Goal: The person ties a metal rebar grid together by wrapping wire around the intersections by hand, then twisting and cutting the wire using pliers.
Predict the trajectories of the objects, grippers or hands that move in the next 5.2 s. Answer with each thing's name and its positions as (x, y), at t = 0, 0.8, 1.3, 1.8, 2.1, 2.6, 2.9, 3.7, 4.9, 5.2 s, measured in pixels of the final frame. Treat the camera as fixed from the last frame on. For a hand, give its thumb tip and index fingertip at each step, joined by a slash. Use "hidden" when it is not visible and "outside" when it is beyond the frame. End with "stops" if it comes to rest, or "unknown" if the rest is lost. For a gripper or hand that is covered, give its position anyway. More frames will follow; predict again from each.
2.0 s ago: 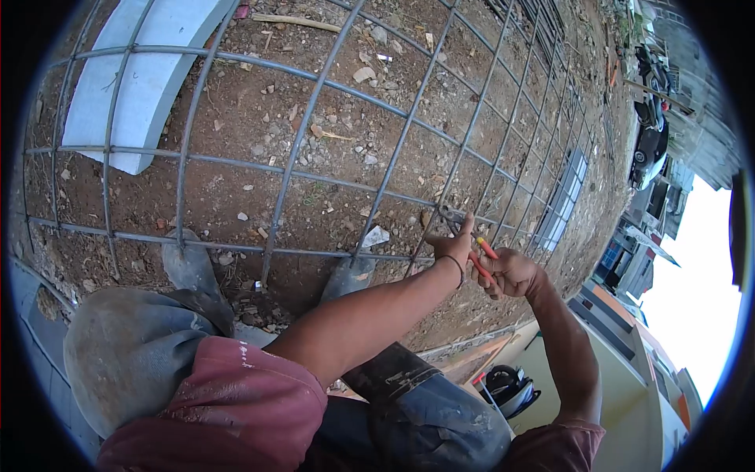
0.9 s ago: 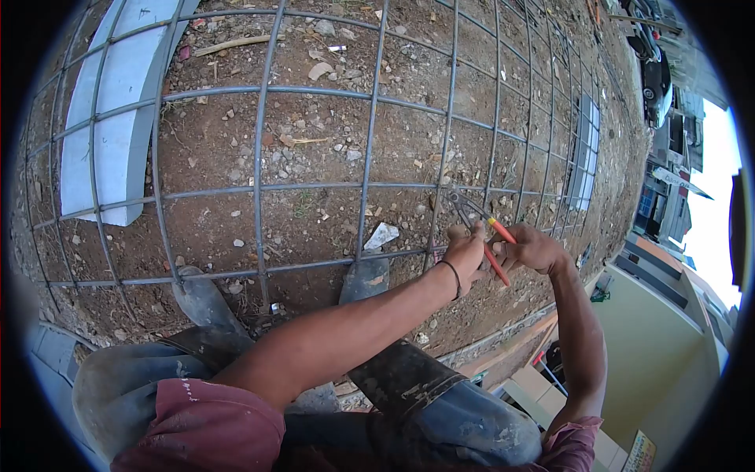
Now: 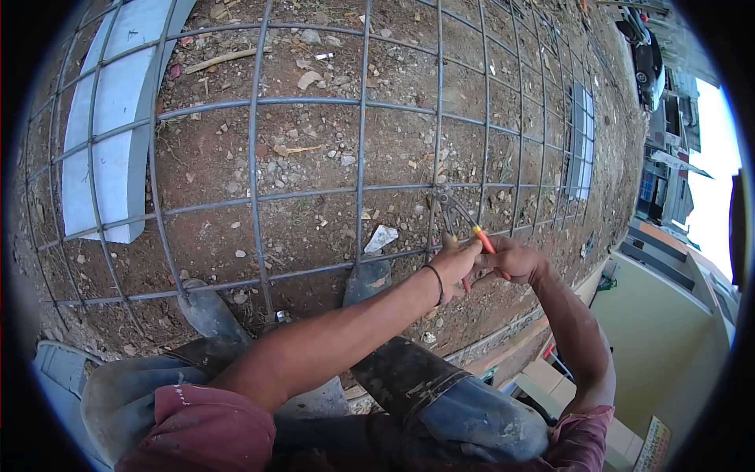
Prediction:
pliers with orange-red handles: (465, 230) (480, 220) (480, 221) (483, 214) (482, 211) (471, 232) (480, 213) (461, 252) (424, 220) (424, 220)
short piece of tie wire: hidden hidden hidden hidden hidden hidden hidden (452, 191) (365, 255) (345, 249)
left hand: (486, 237)/(473, 244) (502, 246)/(462, 231) (472, 221)/(449, 262) (478, 228)/(458, 246) (463, 191)/(475, 200) (473, 202)/(478, 205) (473, 187)/(483, 193) (449, 166)/(450, 175) (360, 220)/(367, 229) (338, 225)/(340, 226)
right hand: (475, 257)/(464, 253) (501, 236)/(498, 216) (499, 233)/(494, 232) (500, 247)/(510, 246) (507, 233)/(506, 207) (483, 252)/(476, 259) (501, 233)/(510, 224) (469, 266)/(443, 258) (377, 270)/(365, 259) (362, 257)/(354, 265)

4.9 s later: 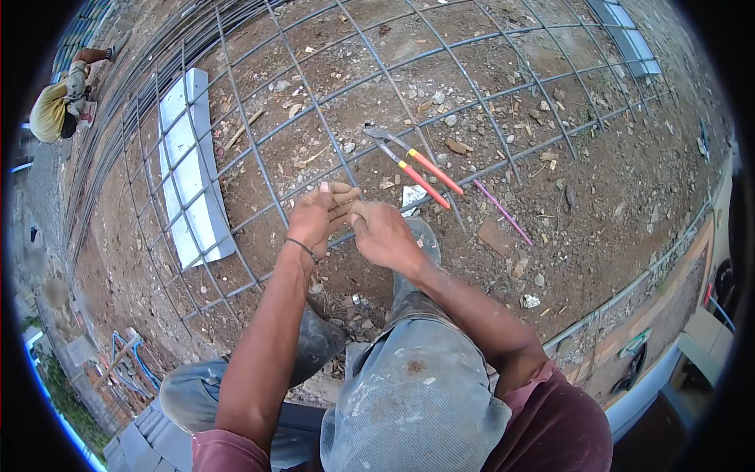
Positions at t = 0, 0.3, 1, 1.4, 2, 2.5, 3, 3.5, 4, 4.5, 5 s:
short piece of tie wire: (346, 208) (347, 212) (344, 182) (332, 170) (352, 178) (349, 169) (351, 163) (340, 155) hidden hidden hidden
left hand: (327, 181)/(346, 187) (342, 197)/(350, 198) (333, 160)/(347, 163) (336, 167)/(341, 164) (333, 161)/(341, 166) (334, 161)/(343, 164) (335, 160)/(344, 158) (335, 159)/(341, 155) (339, 162)/(346, 155) (346, 176)/(351, 169) (333, 160)/(333, 153)
right hand: (353, 216)/(349, 212) (348, 211)/(352, 222) (345, 178)/(357, 189) (326, 149)/(333, 147) (362, 169)/(358, 173) (340, 147)/(343, 151) (367, 152)/(361, 146) (339, 146)/(343, 141) (333, 169)/(337, 163) (340, 164)/(342, 160) (343, 168)/(344, 161)

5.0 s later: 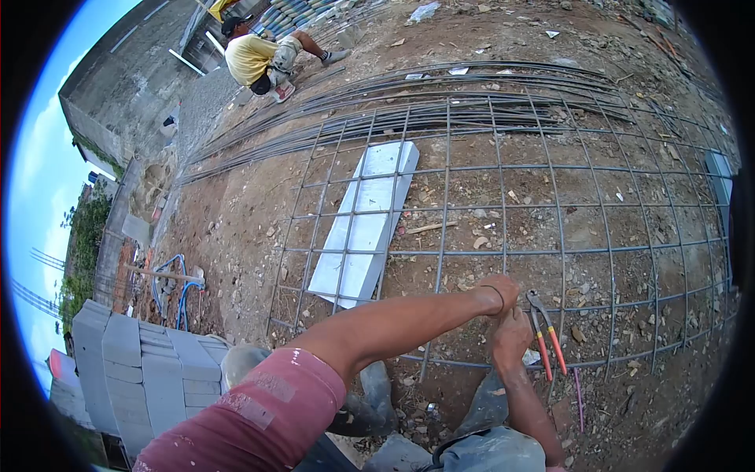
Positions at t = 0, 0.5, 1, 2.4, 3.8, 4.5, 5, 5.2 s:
pliers with orange-red handles: (545, 333) (545, 333) (545, 333) (522, 313) (520, 315) (490, 322) (474, 303) (481, 310)
left hand: (498, 306)/(499, 300) (534, 302)/(534, 301) (500, 299)/(503, 278) (509, 386)/(511, 382) (490, 387)/(495, 386) (502, 373)/(509, 372) (487, 365)/(495, 367) (481, 363)/(491, 366)
right hand: (503, 317)/(505, 312) (489, 324)/(484, 311) (486, 315)/(484, 308) (547, 319)/(562, 316) (538, 322)/(559, 310) (510, 345)/(524, 346) (499, 304)/(509, 286) (498, 300)/(519, 312)

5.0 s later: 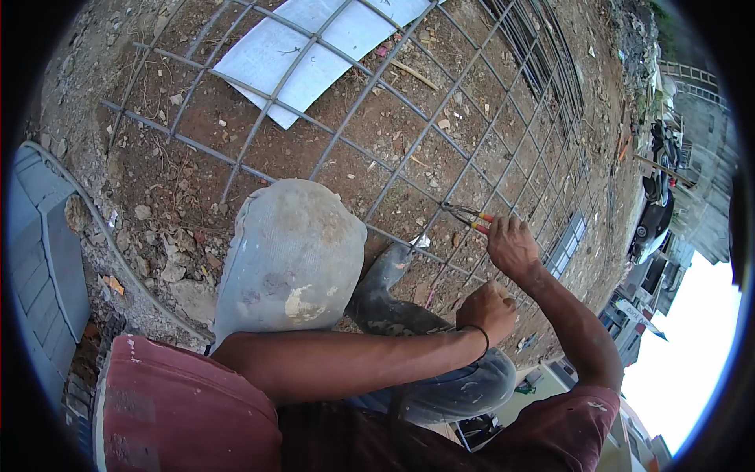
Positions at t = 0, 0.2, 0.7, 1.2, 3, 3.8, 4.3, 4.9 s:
pliers with orange-red handles: (474, 219) (475, 228) (477, 217) (472, 232) (469, 233) (453, 235) (446, 232) (446, 232)
left hand: (506, 299)/(499, 296) (507, 299)/(501, 296) (511, 296)/(504, 295) (510, 295)/(502, 292) (510, 277)/(501, 278) (416, 271)/(413, 266) (325, 266)/(325, 258) (333, 276)/(333, 267)
right hand: (489, 231)/(499, 221) (484, 224)/(493, 243) (485, 228)/(499, 212) (478, 235)/(484, 256) (476, 226)/(468, 245) (446, 246)/(465, 240) (431, 313)/(442, 307) (379, 353)/(377, 345)

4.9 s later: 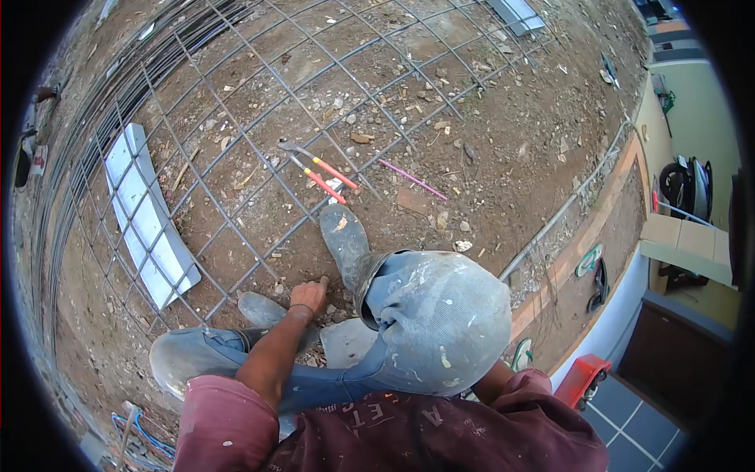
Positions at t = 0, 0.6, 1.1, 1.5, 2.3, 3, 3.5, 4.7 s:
long thin tie wire: hidden hidden hidden hidden hidden hidden outside (542, 157)
right hand: (398, 312)/(396, 304) (408, 286)/(410, 286) (391, 268)/(392, 279) (446, 270)/(445, 274) unknown

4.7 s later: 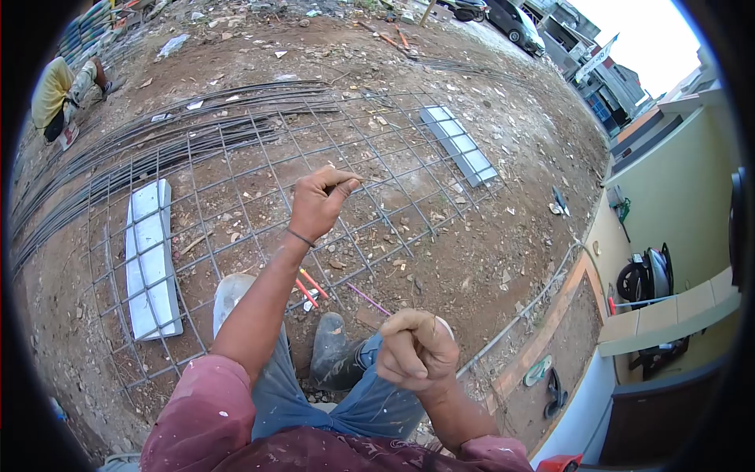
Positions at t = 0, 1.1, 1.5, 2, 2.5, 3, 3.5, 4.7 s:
long thin tie wire: (395, 242) (457, 275) (499, 300) (471, 319) (420, 306) (414, 282) (286, 175) (291, 223)
gray concrete block: hidden hidden hidden hidden hidden hidden (316, 400) (385, 348)
left hand: (355, 182)/(357, 177) (397, 242)/(405, 243) (418, 302)/(430, 300) (422, 262)/(402, 225) (427, 308)/(450, 303) (421, 267)/(436, 269) (278, 158)/(288, 149) (284, 215)/(296, 213)
right hand: (434, 322)/(384, 322) (482, 264)/(482, 249) (554, 271)/(542, 245) (497, 304)/(479, 320) (406, 315)/(402, 310) (399, 311)/(413, 285) (451, 354)/(447, 353) (409, 364)/(409, 376)

